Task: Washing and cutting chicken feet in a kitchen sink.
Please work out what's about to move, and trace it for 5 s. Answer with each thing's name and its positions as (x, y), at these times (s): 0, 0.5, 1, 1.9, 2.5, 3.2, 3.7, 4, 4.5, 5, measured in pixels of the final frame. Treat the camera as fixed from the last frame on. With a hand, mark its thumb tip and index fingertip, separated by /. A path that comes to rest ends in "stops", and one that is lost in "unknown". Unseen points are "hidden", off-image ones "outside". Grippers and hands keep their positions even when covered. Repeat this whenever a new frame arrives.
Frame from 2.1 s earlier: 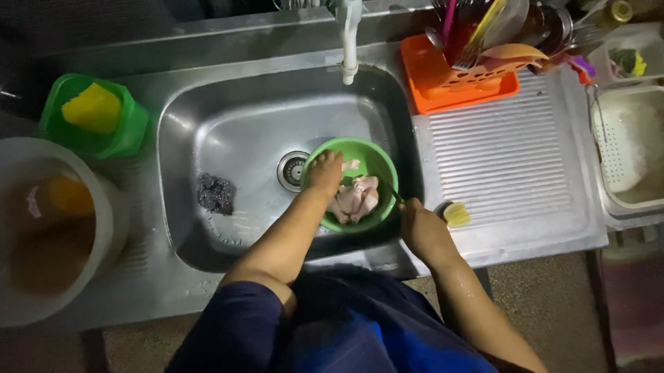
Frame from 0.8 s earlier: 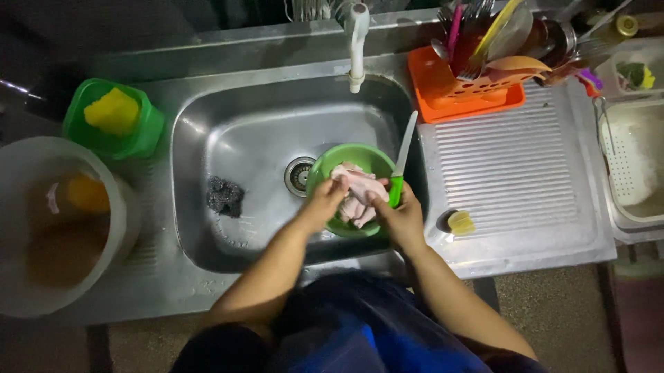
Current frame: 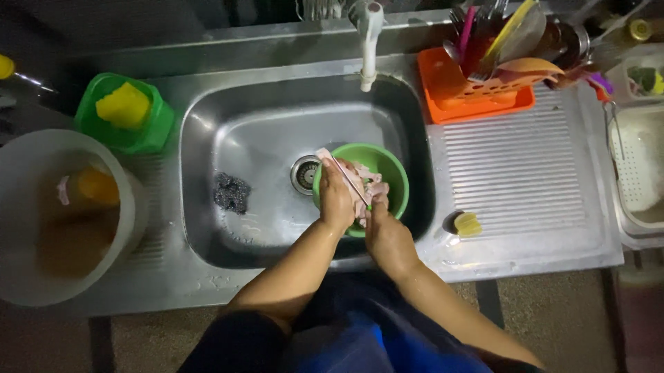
green-handled knife: (356, 191) (352, 193) (354, 189) (356, 207) (373, 210) (370, 175) (365, 188) (362, 199) (356, 182) (357, 204)
raw chicken drumstick: (342, 173) (331, 171) (343, 176) (322, 168) (296, 156) (355, 172) (339, 171) (332, 168) (342, 170) (335, 166)
left hand: (323, 160)/(346, 168) (312, 160)/(342, 164) (325, 162)/(346, 165) (305, 160)/(317, 156) (276, 148)/(296, 149) (345, 166)/(362, 161) (322, 162)/(346, 164) (324, 162)/(335, 157) (335, 166)/(347, 162) (327, 162)/(336, 156)
right hand: (368, 217)/(379, 200) (365, 218)/(378, 198) (364, 215)/(379, 197) (363, 222)/(375, 210) (381, 224)/(387, 224) (358, 198)/(366, 193) (376, 211)/(382, 214) (371, 220)/(377, 216) (366, 210)/(370, 204) (361, 218)/(367, 204)

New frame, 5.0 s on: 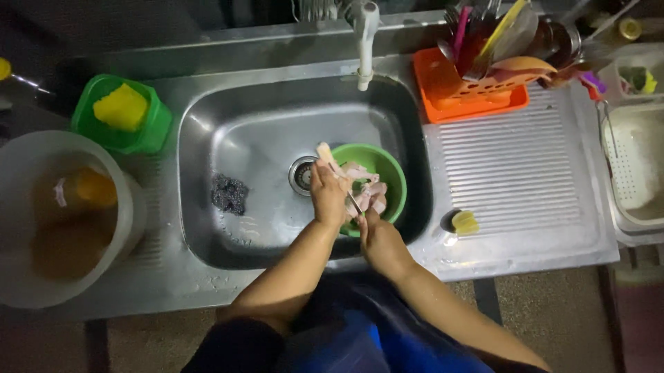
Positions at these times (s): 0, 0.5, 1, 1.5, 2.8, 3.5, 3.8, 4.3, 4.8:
green-handled knife: (355, 204) (353, 202) (354, 205) (378, 187) (363, 163) (356, 205) (358, 210) (358, 213) (401, 205)
raw chicken drumstick: (333, 167) (330, 168) (327, 165) (322, 168) (349, 187) (331, 176) (335, 180) (334, 180) (347, 176)
left hand: (324, 162)/(334, 156) (321, 161)/(334, 165) (316, 159)/(325, 156) (329, 165)/(328, 164) (342, 195)/(357, 172) (319, 164)/(330, 161) (323, 166)/(335, 166) (324, 166)/(336, 170) (340, 179)/(342, 173)
right hand: (359, 218)/(365, 204) (356, 218)/(368, 206) (359, 223)/(371, 209) (378, 208)/(382, 211) (360, 189)/(358, 183) (365, 223)/(373, 223) (364, 226)/(371, 230) (365, 226)/(372, 235) (409, 218)/(408, 223)

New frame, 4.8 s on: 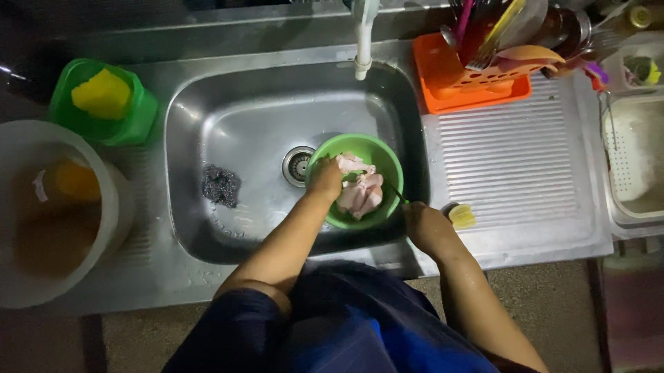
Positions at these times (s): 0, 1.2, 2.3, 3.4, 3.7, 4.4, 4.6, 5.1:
green-handled knife: (398, 196) (367, 179) (353, 195) (349, 192) (349, 197) (354, 195) (352, 191) (353, 198)
left hand: (336, 169)/(338, 163) (347, 167)/(344, 163) (309, 159)/(328, 163) (309, 159)/(329, 150) (305, 154)/(325, 145) (313, 154)/(333, 142) (317, 157)/(335, 145) (315, 152)/(331, 140)
right hand: (406, 209)/(405, 214) (373, 200)/(381, 208) (364, 216)/(371, 211) (355, 210)/(364, 206) (355, 212)/(362, 209) (359, 210)/(368, 194) (357, 208)/(360, 199) (359, 210)/(360, 202)

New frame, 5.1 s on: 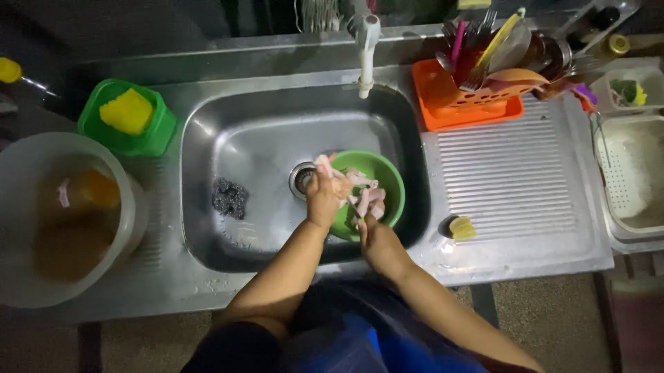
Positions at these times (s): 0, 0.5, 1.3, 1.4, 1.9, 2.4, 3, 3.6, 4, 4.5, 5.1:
green-handled knife: (354, 209) (351, 208) (352, 212) (351, 211) (353, 202) (355, 201) (351, 207) (355, 215) (384, 177) (369, 161) (379, 155)
raw chicken drumstick: (334, 177) (332, 170) (339, 180) (330, 176) (327, 173) (343, 177) (333, 174) (331, 177) (327, 178) (342, 183) (353, 179)
left hand: (318, 165)/(333, 154) (319, 161)/(332, 150) (325, 164)/(338, 156) (317, 160)/(328, 154) (310, 156)/(328, 149) (324, 165)/(339, 155) (319, 162)/(334, 153) (316, 161)/(331, 158) (325, 174)/(335, 155) (338, 187)/(355, 160) (353, 187)/(361, 168)
right hand: (359, 221)/(361, 214) (354, 220)/(357, 223) (358, 223)/(357, 225) (360, 225)/(360, 227) (363, 221)/(370, 223) (358, 215)/(364, 211) (358, 221)/(359, 216) (364, 229)/(368, 234) (372, 206)/(377, 203) (358, 191)/(356, 193) (368, 184)/(371, 177)

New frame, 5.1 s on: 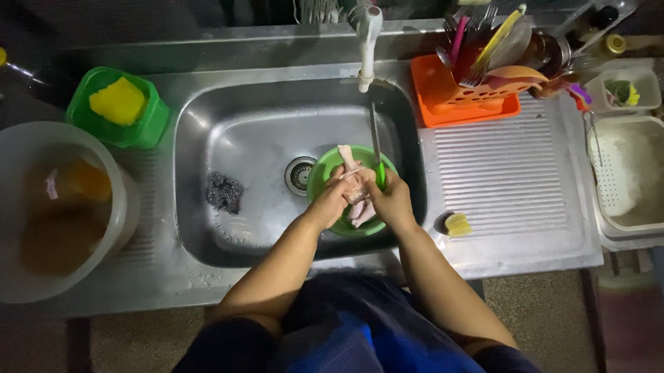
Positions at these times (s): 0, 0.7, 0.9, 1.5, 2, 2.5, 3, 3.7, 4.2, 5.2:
green-handled knife: (378, 150) (371, 168) (375, 163) (350, 188) (352, 177) (350, 195) (348, 187) (352, 201) (401, 191) (386, 187)
raw chicken drumstick: (352, 174) (351, 176) (349, 177) (329, 166) (342, 167) (327, 170) (342, 174) (314, 160) (337, 174) (334, 179)
left hand: (351, 182)/(360, 163) (343, 184)/(347, 181) (325, 165)/(352, 168) (310, 151)/(326, 150) (323, 149)/(338, 146) (319, 148)/(329, 158) (328, 151)/(342, 163) (298, 138)/(312, 153) (337, 158)/(331, 158) (374, 200)/(372, 189)
right hand: (367, 179)/(369, 172) (356, 194)/(359, 186) (355, 195)/(367, 181) (362, 213)/(367, 199) (359, 202)/(367, 192) (361, 217)/(365, 204) (357, 211)/(357, 205) (365, 224)/(370, 224) (407, 206)/(414, 215) (393, 204)/(398, 211)

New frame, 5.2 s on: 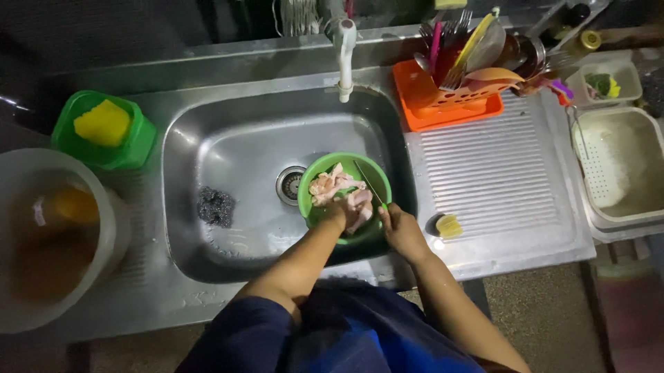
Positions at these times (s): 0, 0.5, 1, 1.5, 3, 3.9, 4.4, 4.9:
green-handled knife: (373, 193) (350, 190) (347, 173) (331, 189) (319, 200) (324, 207) (347, 196) (362, 170)
raw chicken drumstick: (351, 210) (339, 206) (323, 198) (302, 203) (304, 192) (291, 187) (283, 180) (326, 193)
left hand: (364, 205)/(362, 195) (333, 188)/(349, 179) (310, 189)/(336, 178) (280, 190)/(312, 181) (292, 182)/(312, 178) (276, 179)/(295, 180) (275, 168)/(291, 170) (313, 178)/(338, 177)
right hand: (381, 209)/(387, 216) (342, 223)/(353, 203) (340, 205)/(339, 195) (344, 207)/(346, 213) (330, 224)/(340, 226) (334, 228)/(345, 226) (356, 216)/(357, 219) (336, 206)/(342, 194)

